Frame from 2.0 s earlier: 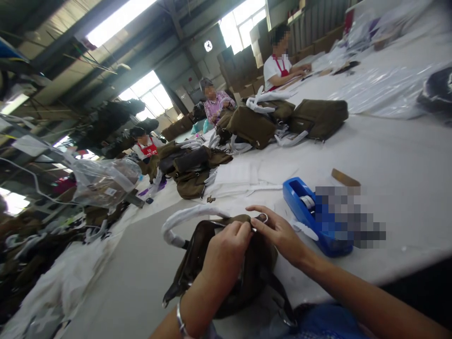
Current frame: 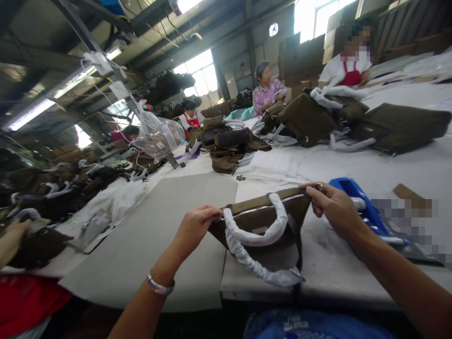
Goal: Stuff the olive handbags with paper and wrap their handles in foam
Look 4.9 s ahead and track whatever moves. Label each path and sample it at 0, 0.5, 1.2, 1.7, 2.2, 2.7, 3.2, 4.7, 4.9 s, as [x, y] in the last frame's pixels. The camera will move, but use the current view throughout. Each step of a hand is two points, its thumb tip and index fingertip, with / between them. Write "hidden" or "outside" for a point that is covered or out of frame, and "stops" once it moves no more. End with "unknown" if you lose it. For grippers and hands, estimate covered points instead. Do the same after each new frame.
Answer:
olive handbag with white-wrapped handles: [263, 231] [264, 231] [265, 218] [272, 224] [269, 225] [271, 230] [271, 233] [276, 225] [276, 228]
left hand: [215, 215]/[223, 217] [212, 215]/[211, 213] [250, 226]/[260, 214] [252, 201]/[257, 189] [247, 186]/[249, 176] [258, 187]/[259, 177] [284, 192]/[280, 198] [276, 182]/[279, 167] [280, 187]/[286, 166]
right hand: [306, 188]/[300, 188] [311, 190]/[307, 190] [303, 239]/[288, 238] [307, 190]/[290, 180] [298, 196]/[287, 192] [278, 193]/[277, 186] [290, 194]/[281, 184] [311, 192]/[319, 175] [302, 186]/[301, 162]

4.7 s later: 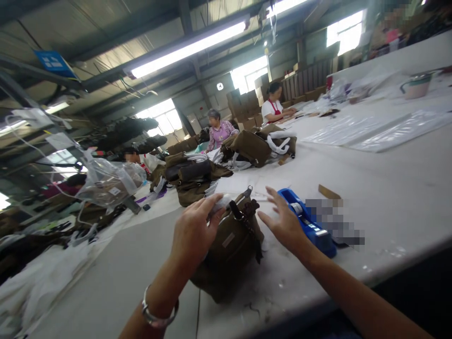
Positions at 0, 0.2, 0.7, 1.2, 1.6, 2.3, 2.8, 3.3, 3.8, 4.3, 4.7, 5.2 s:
olive handbag with white-wrapped handles: [227, 252] [225, 255] [224, 256] [228, 259] [228, 258] [225, 263] [223, 264] [224, 260] [228, 259] [224, 262] stops
left hand: [221, 209]/[221, 195] [226, 213]/[226, 193] [203, 213]/[206, 200] [228, 208]/[234, 208] [235, 216]/[237, 201] [177, 242]/[179, 230] [197, 201]/[202, 197] [203, 228]/[205, 226] [198, 224]/[188, 197] [200, 213]/[202, 197] [203, 220]/[202, 205] [207, 225]/[210, 221]
right hand: [254, 210]/[259, 193] [240, 208]/[232, 189] [231, 208]/[226, 202] [239, 217]/[237, 196] [238, 212]/[232, 201] [243, 207]/[236, 198] [213, 198]/[203, 189] [232, 213]/[228, 215] [231, 212]/[229, 212] [228, 210]/[222, 199] [232, 209]/[227, 204] [236, 213]/[235, 221]

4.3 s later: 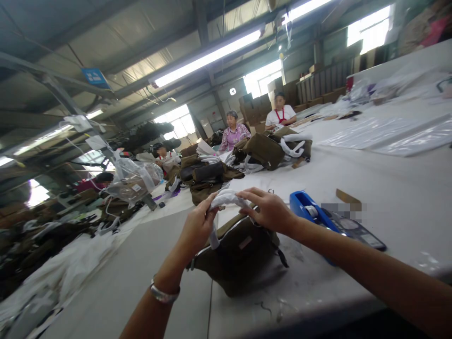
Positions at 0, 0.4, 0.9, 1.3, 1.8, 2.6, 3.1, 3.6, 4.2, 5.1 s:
olive handbag with white-wrapped handles: [239, 254] [242, 254] [241, 255] [241, 253] [243, 270] [252, 271] [248, 269] [257, 277] [251, 281] [247, 278]
left hand: [216, 207]/[218, 194] [220, 214]/[219, 199] [224, 218]/[226, 215] [232, 219]/[225, 202] [221, 205]/[223, 212] [217, 218]/[237, 234] [218, 207]/[221, 209] [226, 212]/[225, 205] [239, 204]/[238, 195] [242, 226]/[234, 238]
right hand: [243, 207]/[236, 196] [246, 206]/[242, 201] [250, 209]/[249, 217] [248, 216]/[248, 211] [242, 215]/[241, 212] [254, 217]/[242, 204] [280, 241]/[269, 229] [283, 239]/[268, 230] [261, 217]/[249, 210] [245, 228]/[238, 211]

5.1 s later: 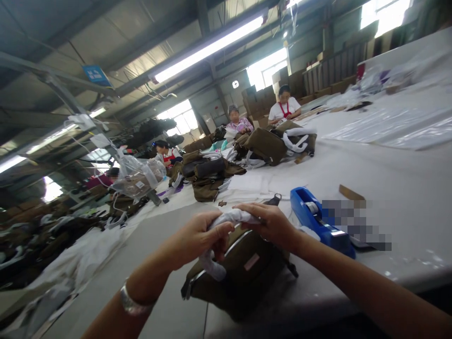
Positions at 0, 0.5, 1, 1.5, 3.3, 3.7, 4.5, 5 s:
olive handbag with white-wrapped handles: [242, 273] [237, 272] [236, 273] [239, 273] [216, 235] [213, 229] [219, 241] [240, 247]
white serrated tie strip: hidden hidden hidden hidden [253, 200] [249, 203] [236, 252] [238, 222]
left hand: [236, 224]/[229, 234] [218, 206]/[221, 218] [210, 212]/[219, 226] [222, 239]/[220, 216] [197, 218]/[200, 222] [199, 217]/[205, 219] [227, 222]/[228, 227] [232, 227]/[233, 227]
right hand: [242, 225]/[234, 209] [244, 229]/[237, 204] [248, 221]/[243, 218] [254, 217]/[244, 206] [262, 206]/[259, 202] [252, 207]/[255, 209] [254, 220]/[253, 224] [242, 230]/[239, 230]

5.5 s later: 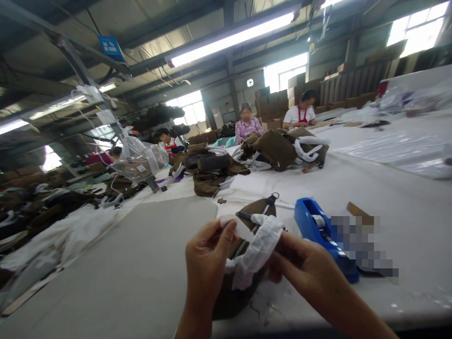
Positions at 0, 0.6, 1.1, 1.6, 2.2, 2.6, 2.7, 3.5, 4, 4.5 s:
olive handbag with white-wrapped handles: [244, 259] [251, 259] [253, 260] [255, 256] [253, 265] [231, 270] [239, 266] [249, 273] [246, 262] [244, 247]
white serrated tie strip: [239, 226] [271, 236] [252, 220] [254, 221] [273, 236] [247, 221] [249, 221] [252, 224] [239, 225] [231, 221]
left hand: [235, 223]/[237, 227] [250, 226]/[249, 221] [242, 218]/[239, 213] [240, 210]/[240, 215] [242, 213]/[242, 210] [242, 218]/[243, 214] [243, 218]/[244, 215] [254, 225]/[244, 210] [222, 209]/[223, 206] [229, 205]/[224, 194]
right hand: [261, 254]/[261, 258] [270, 245]/[266, 240] [269, 231]/[262, 233] [267, 240]/[258, 225] [277, 245]/[261, 231] [256, 233]/[254, 229] [253, 229]/[253, 234] [255, 225]/[258, 217] [265, 241]/[252, 237] [295, 231]/[285, 225]

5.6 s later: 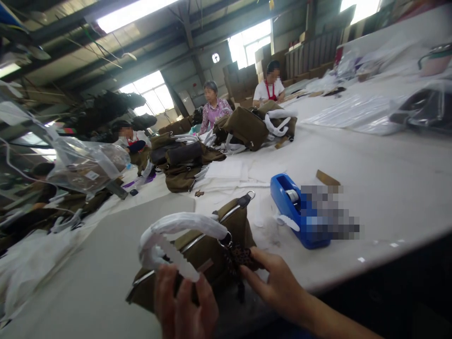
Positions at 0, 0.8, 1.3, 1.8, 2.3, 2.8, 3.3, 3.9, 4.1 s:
olive handbag with white-wrapped handles: [201, 259] [182, 265] [187, 256] stops
white serrated tie strip: [177, 257] [174, 245] stops
thin clear plastic tag fastener: hidden hidden [243, 268] [268, 249] [257, 258] [223, 272] [227, 316] [234, 283] hidden
left hand: [199, 266]/[190, 265] [219, 260]/[226, 250] [216, 264]/[222, 250] [236, 277]/[242, 280] [235, 271]/[241, 263] [225, 266]/[225, 253] [236, 267]/[229, 250] [238, 264]/[233, 251] [239, 264]/[234, 257]
right hand: [242, 268]/[244, 273] [260, 223]/[260, 228] [246, 263]/[242, 268] [279, 238]/[274, 238] [262, 262]/[255, 263] [252, 267]/[239, 265] [251, 293]/[241, 294] [258, 273]/[251, 276] [275, 247]/[265, 244]

